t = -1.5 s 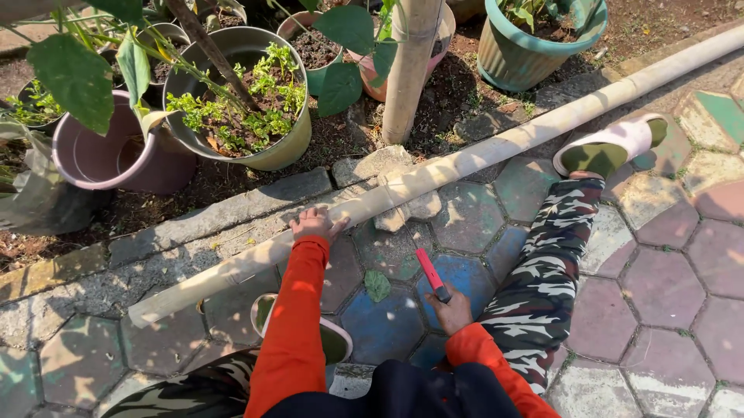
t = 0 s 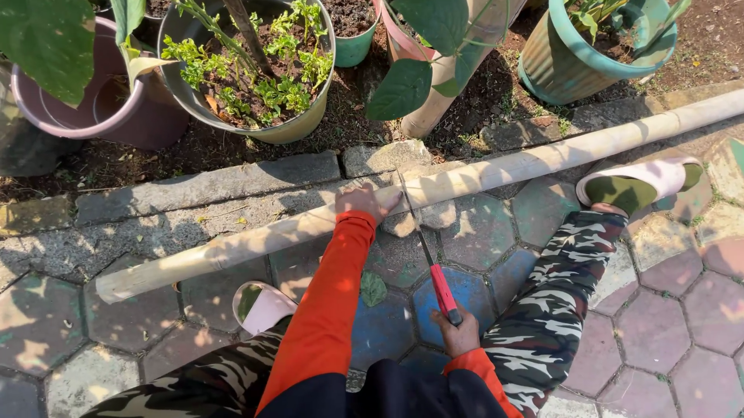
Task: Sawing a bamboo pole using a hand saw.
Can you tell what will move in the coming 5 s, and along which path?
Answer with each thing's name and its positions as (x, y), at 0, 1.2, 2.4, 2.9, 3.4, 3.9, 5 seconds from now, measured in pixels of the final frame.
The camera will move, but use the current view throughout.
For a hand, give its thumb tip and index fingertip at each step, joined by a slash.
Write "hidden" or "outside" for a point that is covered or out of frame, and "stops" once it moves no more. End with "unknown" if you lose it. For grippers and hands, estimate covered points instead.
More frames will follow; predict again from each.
long pale bamboo pole: (465, 180) (441, 199) (450, 187) (452, 190) (453, 188) (452, 191) (498, 192)
red-handled hand saw: (434, 267) (426, 246) (422, 241) (427, 262) (429, 263) (427, 268) (467, 280)
left hand: (399, 195)/(364, 192) (394, 202)/(370, 209) (383, 193)/(365, 202) (382, 193)/(364, 203) (384, 193)/(366, 203) (383, 197)/(364, 200) (234, 278)/(216, 240)
right hand: (434, 312)/(442, 303) (427, 296)/(433, 293) (425, 296)/(433, 292) (428, 311)/(439, 296) (431, 311)/(439, 294) (430, 311)/(438, 301) (464, 338)/(472, 339)

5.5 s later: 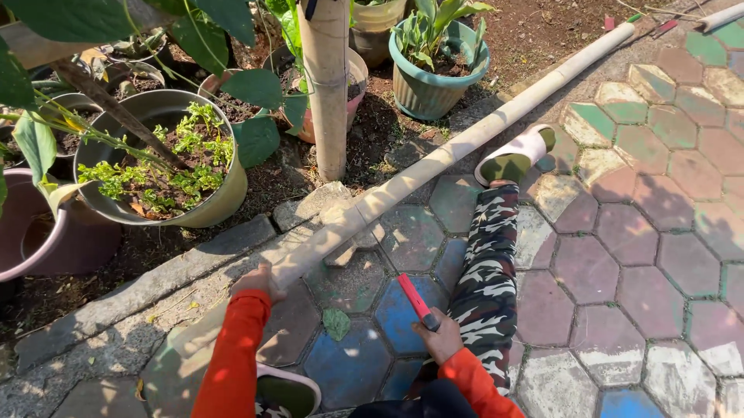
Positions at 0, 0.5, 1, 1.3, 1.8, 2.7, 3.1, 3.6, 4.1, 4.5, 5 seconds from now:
long pale bamboo pole: (465, 143) (448, 158) (419, 175) (410, 182) (418, 183) (439, 159) (438, 158) (418, 177) (409, 182) (418, 174) (423, 166)
red-handled hand saw: (401, 275) (391, 275) (353, 284) (355, 283) (359, 284) (355, 285) (355, 283) (363, 279) (361, 278) stops
left hand: (285, 294)/(264, 273) (305, 308)/(274, 259) (184, 321)/(182, 326) (194, 306)/(191, 312) (161, 316)/(169, 320) (288, 279)/(270, 270) (290, 276)/(270, 269) (298, 284)/(268, 273) (304, 280)/(274, 262) (317, 280)/(291, 258) (309, 279)/(287, 260)
right hand: (414, 325)/(423, 326) (406, 322)/(414, 321) (374, 328)/(380, 324) (375, 327)/(382, 322) (378, 327)/(383, 316) (376, 329)/(382, 324) (375, 326)/(380, 322) stops

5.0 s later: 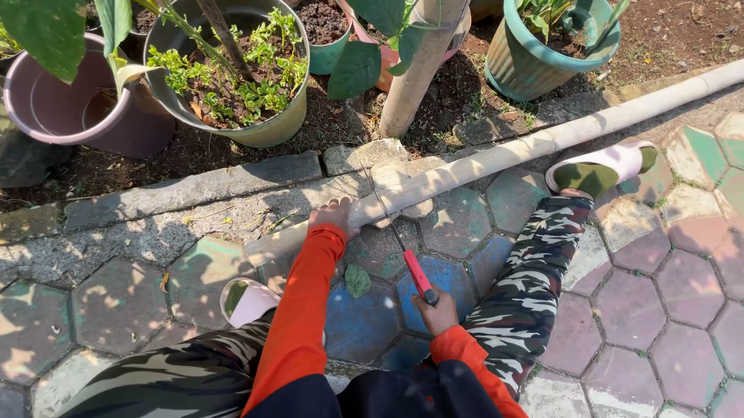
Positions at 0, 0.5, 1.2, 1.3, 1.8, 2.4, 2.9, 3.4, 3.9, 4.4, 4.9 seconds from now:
long pale bamboo pole: (517, 151) (505, 155) (499, 158) (501, 157) (496, 154) stops
red-handled hand saw: (406, 250) (410, 248) (411, 258) (407, 246) (393, 218) (392, 214) (396, 222) (405, 237) (415, 257) stops
right hand: (413, 295)/(420, 295) (417, 292)/(423, 287) (419, 304)/(426, 297) (415, 288)/(421, 282) (406, 272)/(416, 275) (402, 263)/(411, 266) (407, 273)/(414, 275) (412, 286)/(419, 284) (422, 305)/(431, 297) (421, 299)/(429, 287) (419, 294)/(427, 284)

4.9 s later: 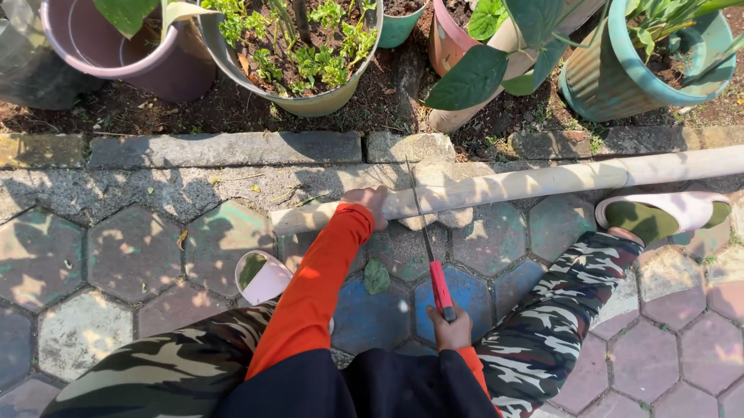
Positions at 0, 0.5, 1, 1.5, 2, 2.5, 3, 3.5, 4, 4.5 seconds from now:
red-handled hand saw: (432, 258) (433, 251) (430, 245) (429, 237) (436, 243) (428, 240) (444, 268) (428, 240) (415, 206) (420, 221)
right hand: (431, 303)/(440, 293) (429, 300)/(435, 296) (426, 291)/(431, 291) (429, 285)/(437, 284) (435, 290)/(444, 290) (431, 294)/(438, 295) (438, 319)/(445, 324) (425, 296)/(432, 298) (411, 261)/(417, 257) (415, 274)/(423, 277)

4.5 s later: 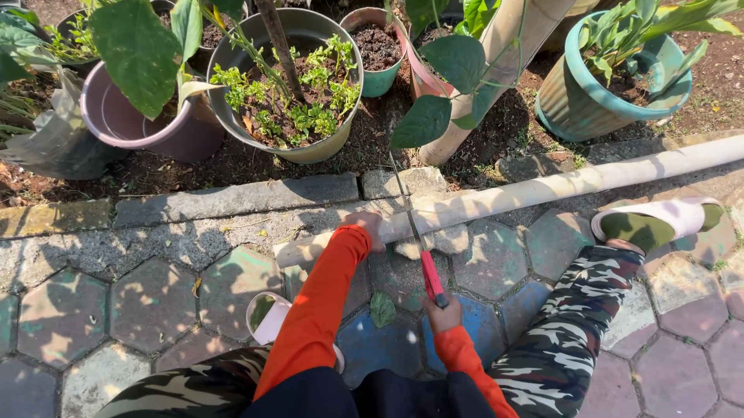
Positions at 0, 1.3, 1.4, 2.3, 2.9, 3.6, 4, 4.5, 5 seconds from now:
long pale bamboo pole: (542, 189) (565, 191) (558, 195) (543, 194) (536, 198) (505, 198) (508, 203) (491, 202) (494, 203)
red-handled hand saw: (422, 246) (429, 261) (430, 259) (413, 220) (424, 246) (485, 278) (488, 254) (478, 265) (490, 267)
left hand: (379, 250)/(371, 227) (382, 245)/(377, 216) (380, 250)/(372, 225) (378, 249)/(372, 224) (381, 248)/(377, 222) (304, 262)/(304, 221) (360, 266)/(347, 205) (368, 246)/(352, 219) (381, 246)/(396, 209)
right hand: (423, 299)/(431, 301) (434, 314)/(440, 311) (436, 317)/(446, 323) (416, 279)/(423, 281) (423, 300)/(431, 303) (478, 334)/(482, 339) (479, 308)/(484, 310) (471, 319)/(480, 324) (477, 317)/(483, 323)

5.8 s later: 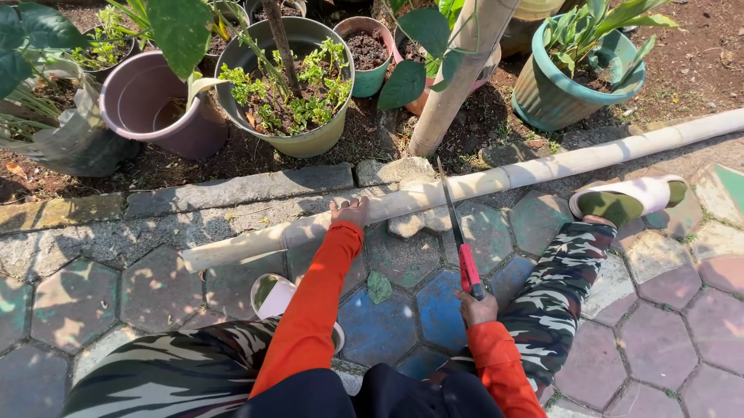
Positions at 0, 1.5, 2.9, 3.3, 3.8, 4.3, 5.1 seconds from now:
long pale bamboo pole: (488, 181) (440, 195) (497, 185) (500, 183) (499, 184) (499, 183) (521, 176)
red-handled hand saw: (462, 243) (454, 241) (406, 260) stops
left hand: (357, 213)/(364, 198) (313, 256)/(288, 211) (353, 254)/(332, 225) stops
right hand: (455, 291)/(464, 295) (456, 291)/(465, 297) (412, 309)/(418, 312) (410, 308)/(418, 312) (409, 311)/(414, 315) (409, 311)/(416, 316) (411, 311)/(417, 308)

